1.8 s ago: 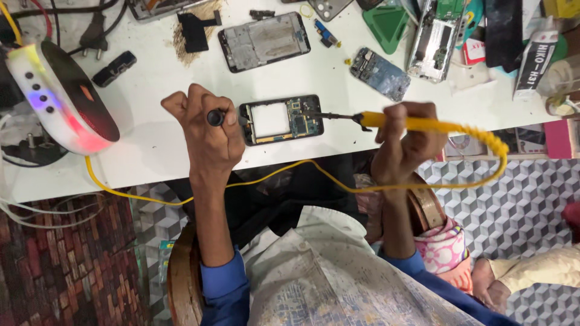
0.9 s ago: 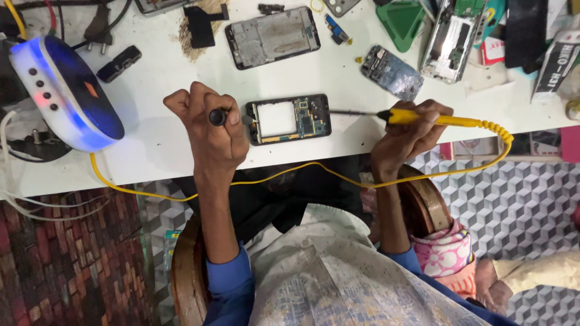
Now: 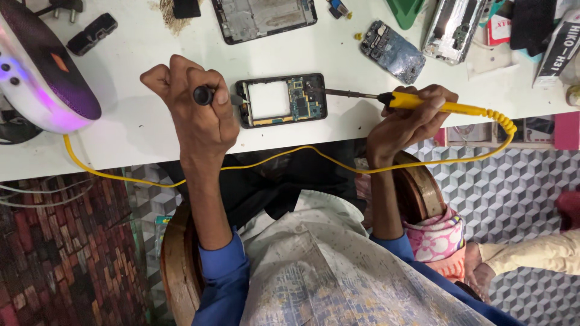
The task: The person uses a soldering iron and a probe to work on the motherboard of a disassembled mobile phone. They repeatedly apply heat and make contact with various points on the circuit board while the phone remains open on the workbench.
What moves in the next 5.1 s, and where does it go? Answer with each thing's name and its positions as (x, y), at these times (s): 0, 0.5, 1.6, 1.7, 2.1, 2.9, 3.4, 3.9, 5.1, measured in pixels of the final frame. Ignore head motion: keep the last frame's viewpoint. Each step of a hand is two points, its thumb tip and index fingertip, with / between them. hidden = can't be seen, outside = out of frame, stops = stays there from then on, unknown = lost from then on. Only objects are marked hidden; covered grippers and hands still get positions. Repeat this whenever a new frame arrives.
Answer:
yellow soldering iron: (406, 101) (404, 102) (393, 100) (393, 100) (387, 100) (362, 59) (387, 66) (374, 92) (364, 111)
left hand: (221, 83)/(222, 92) (225, 83)/(222, 90) (228, 83)/(227, 90) (228, 82)/(227, 90) (229, 80)/(228, 92) (229, 85)/(225, 94) (226, 85)/(226, 94) (228, 78)/(223, 77) (215, 82)/(216, 89)
right hand: (444, 104)/(426, 95) (442, 106)/(426, 95) (430, 106)/(417, 95) (430, 105)/(417, 96) (419, 100)/(407, 100) (334, 57)/(343, 61) (360, 67)/(360, 59) (352, 103)/(346, 74) (349, 83)/(353, 71)

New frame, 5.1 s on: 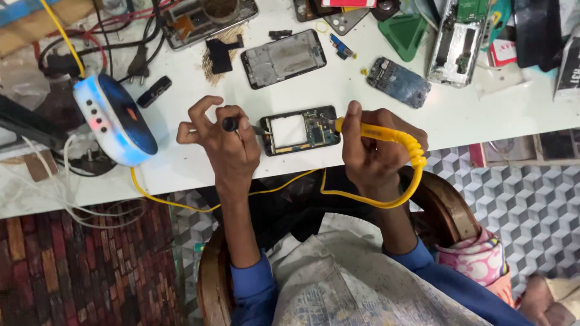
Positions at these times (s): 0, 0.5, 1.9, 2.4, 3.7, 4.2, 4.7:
yellow soldering iron: (362, 129) (369, 123) outside (291, 0) (406, 117) (410, 119) (409, 110)
black-handled probe tool: (233, 125) (235, 119) (250, 130) (245, 133) (247, 139) (245, 141) (252, 136)
left hand: (244, 113)/(245, 119) (250, 111)/(249, 117) (261, 120)/(258, 124) (260, 123)/(257, 127) (256, 128)/(253, 144) (256, 120)/(252, 141) (261, 116)/(259, 130)
right hand: (350, 107)/(349, 98) (362, 100)/(354, 91) (296, 5)/outside (289, 10)/outside (443, 109)/(421, 115) (445, 105)/(428, 113) (439, 98)/(422, 107)

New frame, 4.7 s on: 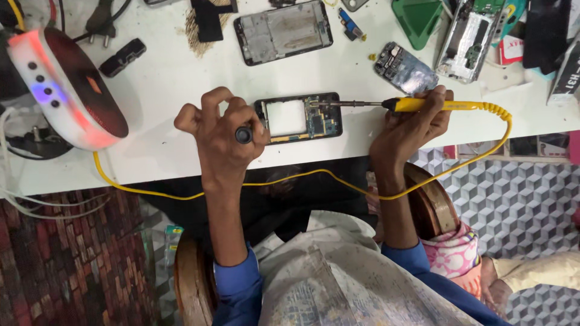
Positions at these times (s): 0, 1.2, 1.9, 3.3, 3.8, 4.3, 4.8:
yellow soldering iron: (410, 105) (403, 105) (389, 94) (406, 72) (392, 76) (395, 11) outside
black-handled probe tool: (245, 134) (242, 133) (232, 126) (240, 110) (233, 107) stops
left hand: (252, 111)/(254, 129) (246, 117)/(247, 129) (248, 107)/(246, 109) (256, 102)/(251, 108) (251, 98)/(246, 105) (248, 95)/(246, 107) (245, 91)/(242, 101)
right hand: (442, 93)/(424, 102) (434, 91)/(412, 106) (371, 80)/(370, 66) (368, 86)/(367, 71) (356, 86)/(365, 77) (409, 22)/(411, 3) outside

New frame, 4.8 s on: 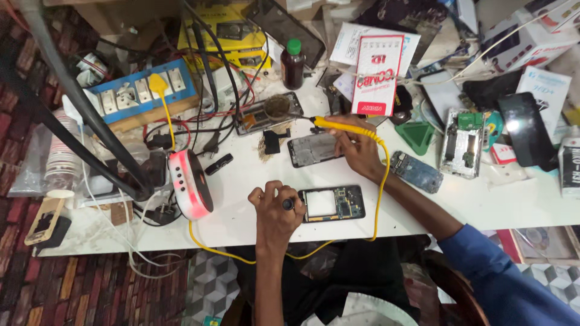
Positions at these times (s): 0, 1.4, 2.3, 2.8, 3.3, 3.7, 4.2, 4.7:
yellow soldering iron: (328, 124) (417, 180) (408, 194) (404, 198) stops
black-handled probe tool: (289, 204) (283, 208) (279, 209) (282, 213) stops
right hand: (332, 130)/(327, 120) (447, 182)/(431, 179) (436, 189)/(427, 194) (429, 188)/(418, 196) (432, 189)/(421, 197) (427, 188)/(416, 197) (430, 191)/(421, 199) (429, 194)/(421, 201)

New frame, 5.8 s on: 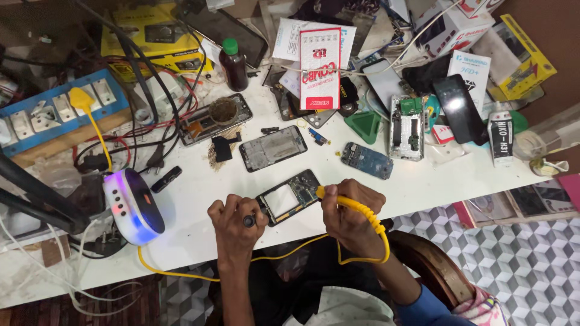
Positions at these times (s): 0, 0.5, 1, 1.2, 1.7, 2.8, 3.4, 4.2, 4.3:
yellow soldering iron: (339, 199) (339, 193) (341, 200) (342, 205) (365, 203) (371, 172) (366, 175) stops
right hand: (329, 185)/(331, 189) (327, 180)/(329, 183) (332, 189)/(335, 194) (335, 192)/(338, 198) (361, 189)/(359, 196) (393, 163)/(379, 170) stops

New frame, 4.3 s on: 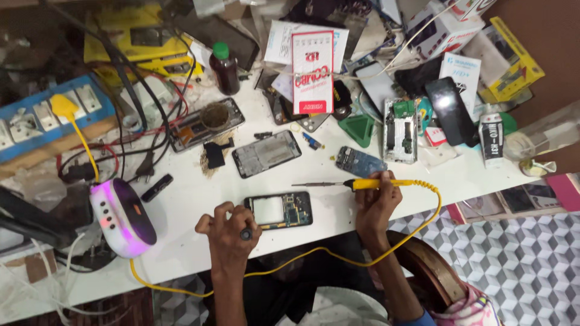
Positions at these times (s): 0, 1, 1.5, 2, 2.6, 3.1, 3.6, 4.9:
yellow soldering iron: (364, 184) (320, 152) (249, 120) (248, 126) (316, 118) (349, 182) (354, 189) (356, 188)
black-handled probe tool: (246, 234) (231, 231) (237, 229) (237, 233) (230, 224) (229, 230) (224, 233) (229, 230)
left hand: (250, 220)/(250, 221) (238, 217)/(238, 222) (242, 217)/(242, 220) (240, 219)/(240, 223) (237, 215)/(240, 223) (235, 213)/(236, 222) (233, 215)/(231, 225) (231, 213)/(234, 219)
right hand: (389, 174)/(375, 180) (333, 151)/(322, 145) (254, 125)/(245, 116) (249, 128)/(243, 120) (334, 120)/(322, 115) (374, 172)/(358, 181) (379, 175)/(368, 185) (380, 178)/(367, 185)

